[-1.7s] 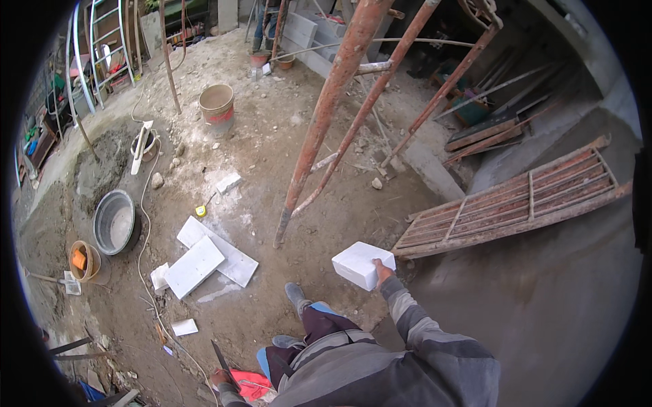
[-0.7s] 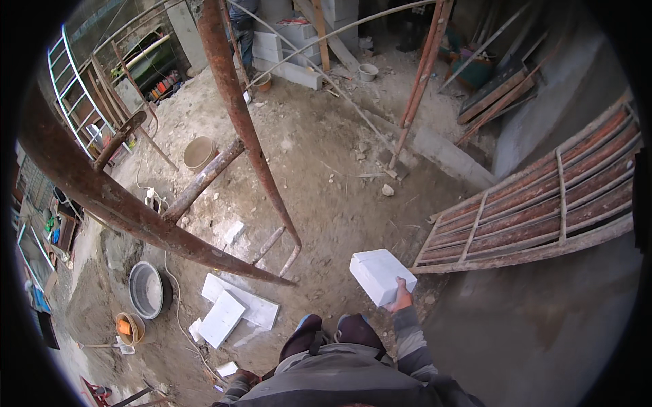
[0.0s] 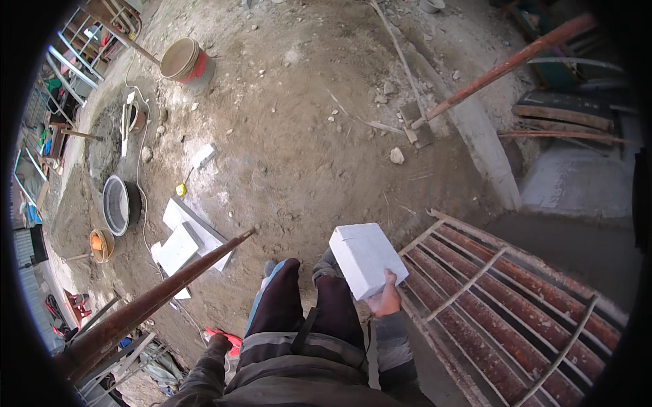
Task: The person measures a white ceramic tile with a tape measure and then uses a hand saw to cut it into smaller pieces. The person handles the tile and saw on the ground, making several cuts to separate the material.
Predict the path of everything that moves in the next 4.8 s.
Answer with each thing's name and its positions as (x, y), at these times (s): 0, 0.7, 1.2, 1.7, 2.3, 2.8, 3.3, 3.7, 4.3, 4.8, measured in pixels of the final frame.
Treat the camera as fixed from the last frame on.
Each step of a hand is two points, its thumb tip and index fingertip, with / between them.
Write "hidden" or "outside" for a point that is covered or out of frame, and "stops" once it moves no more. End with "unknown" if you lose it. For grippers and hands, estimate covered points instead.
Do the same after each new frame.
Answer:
white rectangular block: (367, 259) (355, 115) (317, 62) (289, 11) outside outside (273, 9) stops
hand saw with orange handle: hidden hidden hidden hidden (213, 98) (227, 70) (238, 61) (239, 65) (234, 70) (223, 98)
left hand: (226, 345)/(225, 341) (297, 281)/(295, 286) (282, 146)/(281, 154) (263, 85)/(263, 95) (219, 95)/(219, 106) (229, 74)/(233, 80) (237, 59)/(234, 65) (239, 50)/(237, 58) (237, 73)/(233, 81) (231, 94)/(232, 102)
right hand: (389, 269)/(378, 266) (375, 107)/(367, 118) (332, 48)/(331, 61) (306, 0)/(299, 12) outside outside (272, 3)/(292, 2) (278, 11)/outside (315, 18)/(319, 20) outside

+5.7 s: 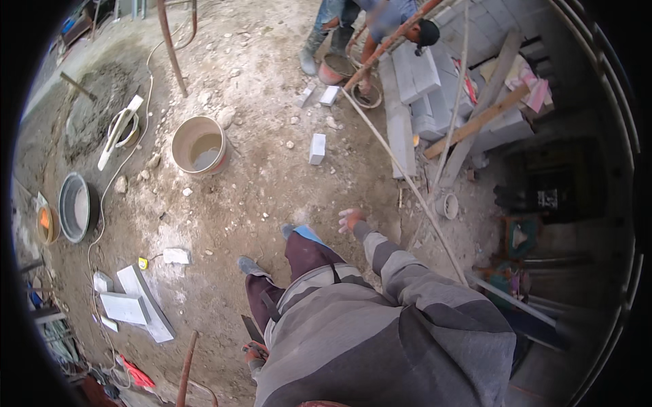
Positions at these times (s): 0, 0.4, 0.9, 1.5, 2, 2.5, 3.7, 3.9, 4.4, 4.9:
hand saw with orange handle: (253, 332) (191, 327) (283, 386) (254, 403) outside outside (126, 369) (118, 352) (114, 319) (107, 301)
left hand: (250, 342)/(252, 343) (202, 340)/(199, 338) (287, 392)/(286, 394) outside outside outside (139, 399)/(137, 397) (129, 385)/(127, 383) (117, 350)/(115, 347) (110, 329)/(106, 324)
right hand: (345, 218)/(341, 215) (351, 282)/(349, 277) (325, 288)/(318, 283) outside outside outside outside outside outside (142, 391)/(144, 385)

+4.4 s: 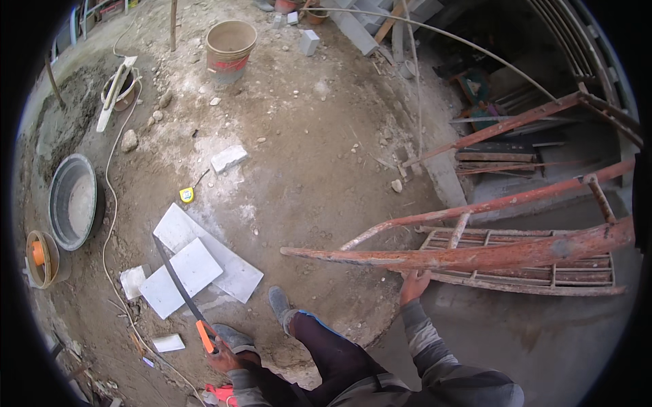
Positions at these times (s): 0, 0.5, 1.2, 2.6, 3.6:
hand saw with orange handle: (184, 295) (159, 289) (145, 270) stops
yellow tape measure: (186, 194) (186, 194) (186, 194) (224, 215) (212, 232)
left hand: (214, 337)/(207, 338) (182, 323)/(173, 320) (172, 304)/(164, 295) (191, 236)/(189, 230) (179, 244)/(178, 244)
right hand: (410, 266)/(413, 259) (287, 383)/(283, 372) (240, 235)/(239, 228) (224, 202)/(219, 206) (210, 232)/(208, 226)

